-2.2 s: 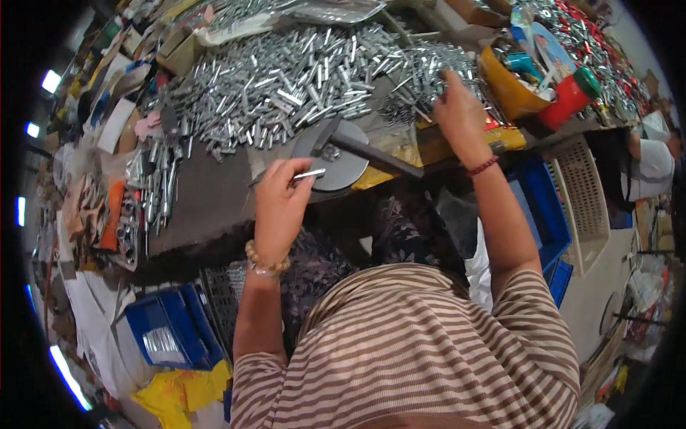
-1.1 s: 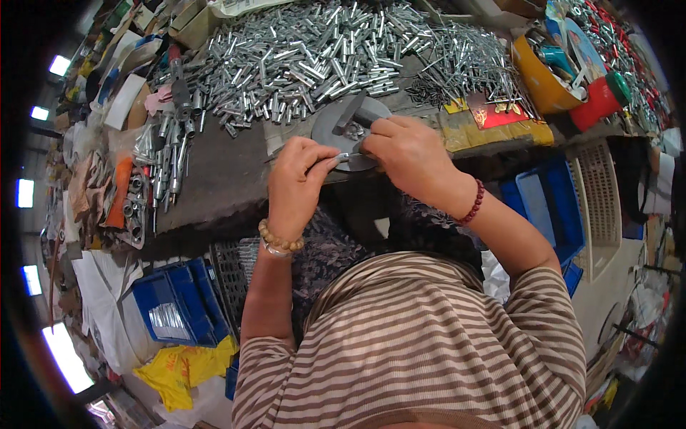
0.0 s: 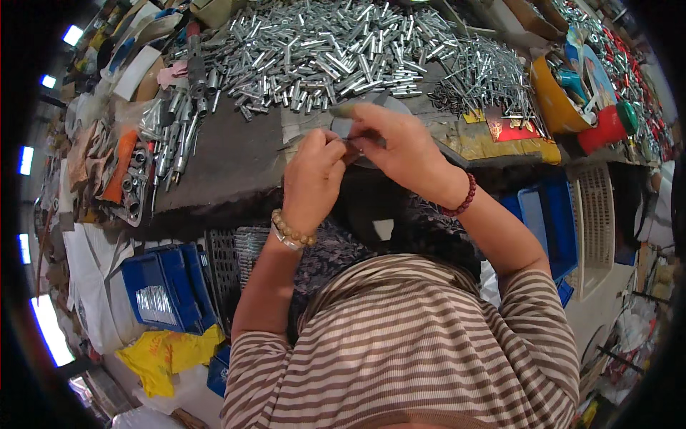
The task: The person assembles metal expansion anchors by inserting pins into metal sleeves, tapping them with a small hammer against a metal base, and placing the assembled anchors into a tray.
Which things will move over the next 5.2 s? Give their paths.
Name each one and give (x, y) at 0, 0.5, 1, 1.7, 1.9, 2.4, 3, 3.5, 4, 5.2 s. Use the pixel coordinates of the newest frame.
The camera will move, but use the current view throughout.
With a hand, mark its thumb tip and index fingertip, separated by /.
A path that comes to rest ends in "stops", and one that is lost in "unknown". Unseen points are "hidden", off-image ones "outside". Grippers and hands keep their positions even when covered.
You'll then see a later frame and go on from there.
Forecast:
silver metal sleeve: hidden hidden (357, 152) (357, 152) (356, 154) (362, 151) (265, 209) (252, 260) hidden hidden
thin metal pin: hidden hidden (391, 153) (384, 147) (385, 150) (381, 184) (296, 232) hidden hidden hidden
left hand: (347, 158)/(348, 152) (348, 156)/(349, 151) (349, 156)/(350, 148) (348, 157)/(349, 149) (348, 158)/(351, 150) (355, 171)/(341, 142) (274, 217)/(256, 207) (257, 254)/(248, 255) (254, 248)/(245, 250) (283, 131)/(281, 114)
right hand: (358, 143)/(345, 117) (368, 145)/(358, 126) (420, 133)/(416, 107) (415, 161)/(404, 140) (416, 137)/(409, 125) (390, 206)/(392, 195) (410, 161)/(406, 140) (411, 150)/(406, 136) (411, 151)/(408, 135) (466, 122)/(467, 108)

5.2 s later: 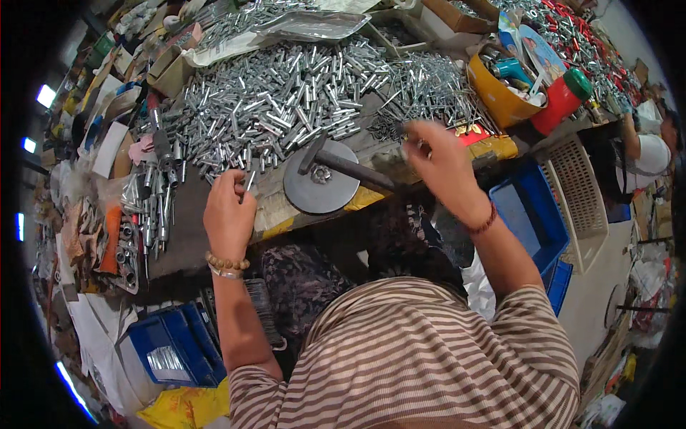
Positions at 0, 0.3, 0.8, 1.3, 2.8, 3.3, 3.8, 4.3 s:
silver metal sleeve: (250, 182) (251, 176) (303, 197) (307, 197) stops
thin metal pin: hidden (391, 102) (347, 175) (328, 193) (342, 191) stops
left hand: (246, 191)/(241, 176) (251, 187)/(243, 172) (307, 199)/(303, 193) (300, 202)/(297, 193) (307, 204)/(305, 199) (304, 204)/(304, 198) (299, 203)/(303, 196) (305, 202)/(305, 196)
right hand: (408, 145)/(406, 131) (415, 122)/(407, 103) (347, 184)/(344, 172) (349, 190)/(346, 186) (354, 159)/(356, 147) (327, 190)/(322, 182) (326, 196)/(315, 187) (372, 181)/(360, 165)

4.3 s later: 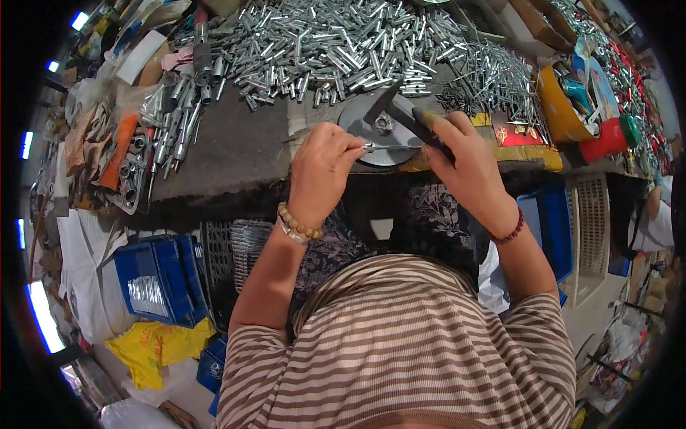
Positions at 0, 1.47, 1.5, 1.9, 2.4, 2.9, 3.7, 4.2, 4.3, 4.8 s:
silver metal sleeve: (363, 146) (359, 148) (360, 145) (356, 157) (247, 230) (246, 254) hidden hidden hidden hidden
thin metal pin: (394, 147) (390, 169) (389, 171) (376, 191) (274, 245) hidden hidden hidden hidden hidden
silver metal sleeve: hidden hidden hidden hidden hidden hidden hidden (243, 118) (244, 133) (255, 128)
left hand: (354, 150)/(356, 144) (355, 156)/(355, 140) (356, 156)/(355, 136) (355, 172)/(331, 145) (250, 234)/(238, 230) (252, 251)/(240, 252) (255, 125)/(236, 113) (236, 126)/(224, 102) (233, 138)/(223, 110) (261, 131)/(257, 117)
right hand: (433, 148)/(427, 127) (406, 184)/(415, 172) (403, 190)/(414, 177) (382, 215)/(387, 199) (415, 153)/(414, 128) (417, 149)/(418, 124) (403, 169)/(402, 152) (465, 146)/(472, 137) (490, 123)/(496, 111) (510, 130)/(508, 114)

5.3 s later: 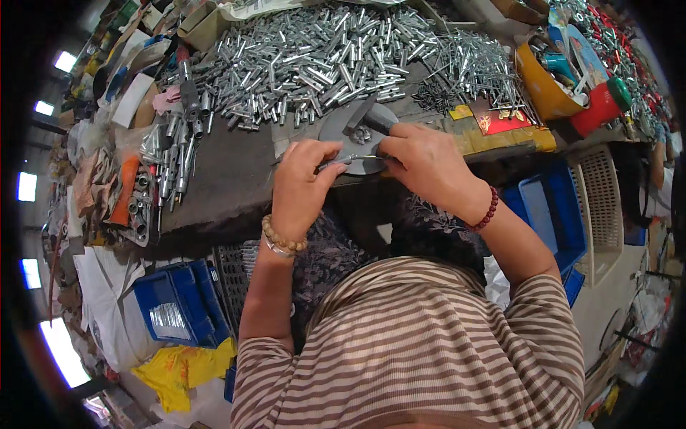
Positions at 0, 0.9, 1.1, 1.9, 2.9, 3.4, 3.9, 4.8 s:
small dark hammer: (377, 121) (377, 121) (377, 121) (377, 121) (377, 121) (390, 124) (378, 154) (385, 137)
silver metal sleeve: (337, 162) (342, 162) (342, 163) (353, 162) (349, 161) stops
thin metal pin: (367, 157) (365, 157) (379, 156) (385, 157) (382, 155) (380, 154) (376, 167) (369, 190)
left hand: (341, 167)/(339, 153) (338, 167)/(338, 159) (336, 169)/(337, 159) (348, 167)/(346, 159) (338, 163)/(338, 158) (340, 164)/(340, 156) (337, 165)/(338, 157) (339, 180)/(315, 154)
right hand: (393, 165)/(391, 154) (386, 155)/(383, 152) (430, 114)/(432, 107) (416, 118)/(415, 108) (350, 160)/(334, 147) (411, 136)/(404, 115) (410, 178)/(396, 162) (379, 212)/(383, 198)

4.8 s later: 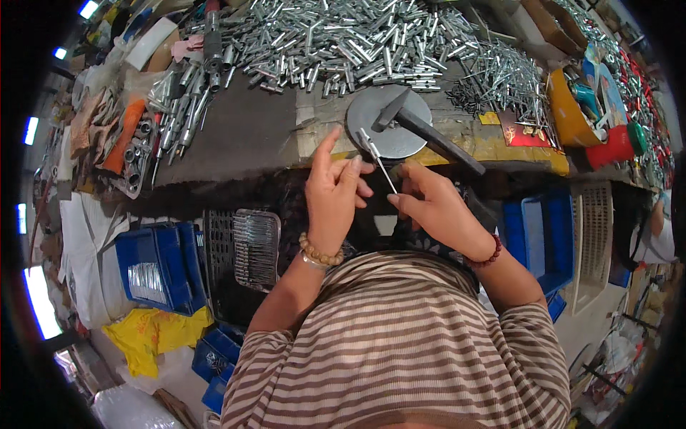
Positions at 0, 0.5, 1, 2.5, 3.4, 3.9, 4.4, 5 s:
silver metal sleeve: (368, 143) (298, 170) (252, 256) hidden hidden hidden hidden hidden
thin metal pin: (387, 177) (323, 209) hidden hidden hidden hidden hidden hidden
silver metal sleeve: hidden hidden hidden (237, 84) (358, 138) (364, 142) (370, 144) (366, 147)
thin metal pin: hidden hidden hidden hidden (425, 115) (393, 143) (395, 145) (403, 148)
left hand: (358, 160)/(337, 130) (310, 186)/(285, 165) (256, 250)/(246, 252) (226, 94)/(223, 78) (362, 144)/(361, 131) (363, 146)/(364, 136) (361, 149)/(362, 140) (359, 153)/(359, 145)
right hand: (393, 201)/(399, 187) (396, 194)/(395, 140) (420, 145)/(422, 115) (480, 138)/(483, 126) (413, 129)/(422, 115) (416, 151)/(415, 144) (415, 154)/(414, 147) (446, 107)/(447, 102)

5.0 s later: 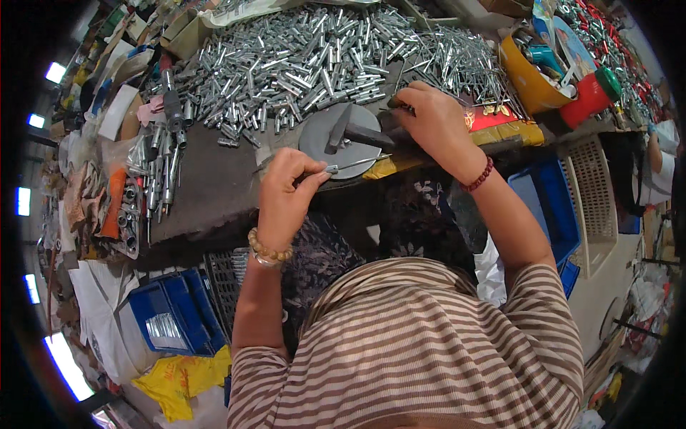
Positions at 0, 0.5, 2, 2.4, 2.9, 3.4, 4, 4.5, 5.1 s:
small dark hammer: (370, 136) (370, 136) (367, 148) (356, 155) (375, 135) stops
silver metal sleeve: (327, 169) (329, 169) (330, 165) (330, 167) (327, 166) (325, 163) (291, 189) (260, 293) hidden
thin metal pin: (362, 162) (363, 160) (359, 163) (357, 164) (355, 165) (353, 187) (321, 225) hidden hidden
left hand: (322, 177)/(320, 169) (323, 175)/(321, 169) (323, 170)/(321, 165) (321, 172)/(319, 166) (325, 173)/(321, 165) (319, 181)/(308, 158) (301, 204)/(277, 186) (262, 288)/(253, 292) (256, 281)/(246, 287)
right hand: (397, 111)/(397, 105) (367, 126)/(364, 118) (396, 169)/(382, 150) (385, 176)/(367, 152) (379, 182)/(379, 174) (366, 205)/(371, 185) (340, 236)/(334, 211) (350, 236)/(339, 212) (358, 233)/(350, 217)

